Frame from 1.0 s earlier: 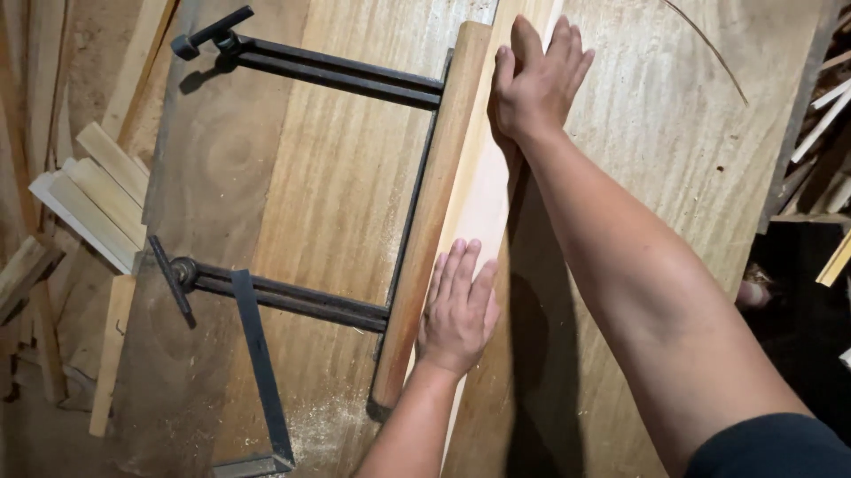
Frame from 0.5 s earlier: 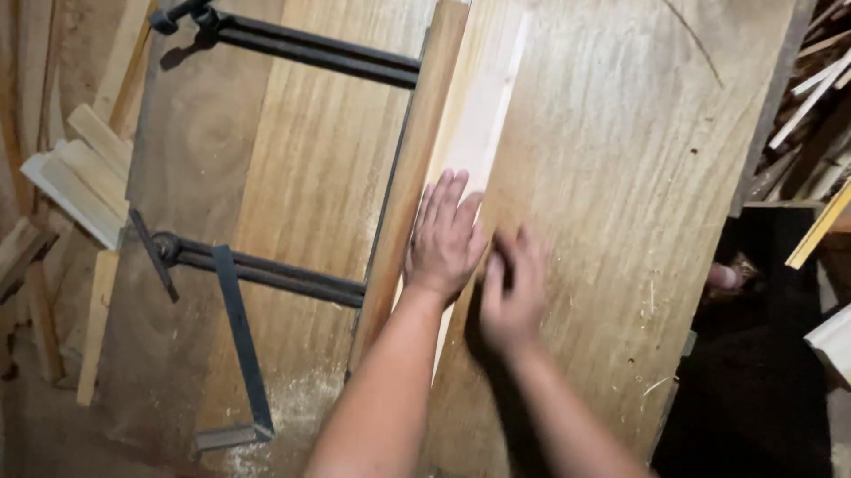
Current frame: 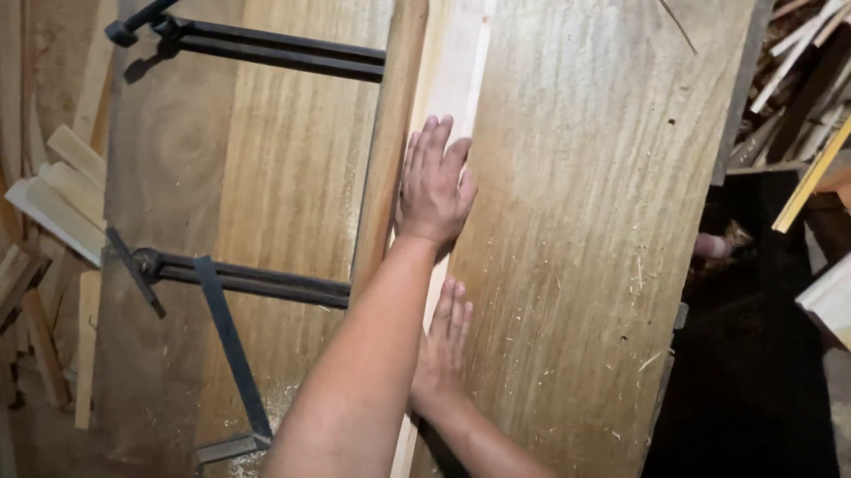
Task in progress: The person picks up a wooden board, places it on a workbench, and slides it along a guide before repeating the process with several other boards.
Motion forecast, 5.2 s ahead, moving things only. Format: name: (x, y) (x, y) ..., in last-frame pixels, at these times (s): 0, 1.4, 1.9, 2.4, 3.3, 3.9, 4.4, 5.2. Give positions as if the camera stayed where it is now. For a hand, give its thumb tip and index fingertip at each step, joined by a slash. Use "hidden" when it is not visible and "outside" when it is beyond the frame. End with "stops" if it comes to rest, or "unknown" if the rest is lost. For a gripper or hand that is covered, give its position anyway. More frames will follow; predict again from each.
long pale wooden board: (444, 206) (450, 137) (449, 121) (456, 118) (470, 112) (492, 36) outside outside
left hand: (465, 168)/(467, 138) (433, 355)/(440, 303) (441, 317)/(447, 269) (443, 312)/(446, 259) (450, 291)/(456, 248) (480, 95)/(461, 37) (516, 23)/outside outside
right hand: (382, 340)/(413, 289) (422, 175)/(422, 148) (425, 139)/(442, 104) (455, 282)/(437, 228) (453, 301)/(454, 244) (448, 257)/(468, 177) (449, 218)/(468, 135) (508, 144)/(540, 96)

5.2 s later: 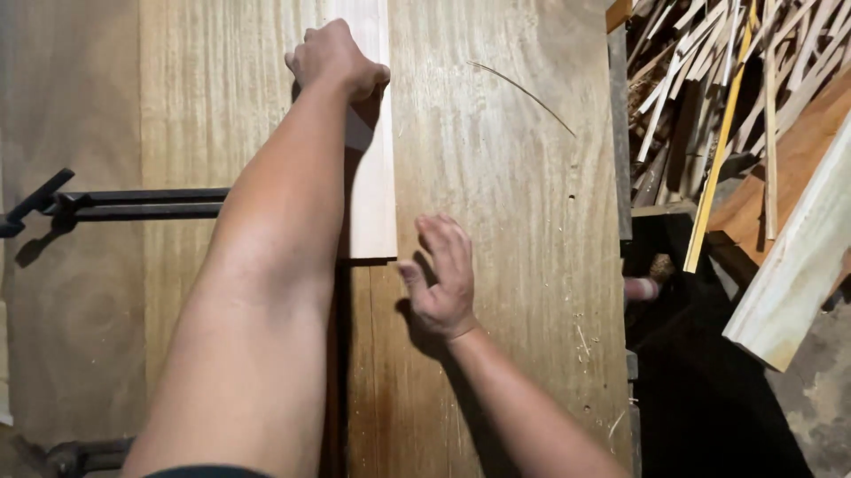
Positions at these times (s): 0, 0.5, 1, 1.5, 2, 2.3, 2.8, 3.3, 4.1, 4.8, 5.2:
long pale wooden board: (367, 93) (398, 60) (409, 26) (494, 115) (519, 341) outside outside outside outside outside hidden
thin wooden offcut strip: hidden hidden hidden (529, 119) (540, 354) (634, 368) hidden hidden hidden hidden hidden
left hand: (387, 77)/(347, 53) (429, 19)/outside (163, 280)/(172, 243) outside/(416, 465) outside/(478, 464) outside outside outside outside outside outside
right hand: (399, 267)/(419, 219) (467, 254)/(488, 224) (406, 231)/(461, 160) (557, 307)/(538, 299) outside outside unknown

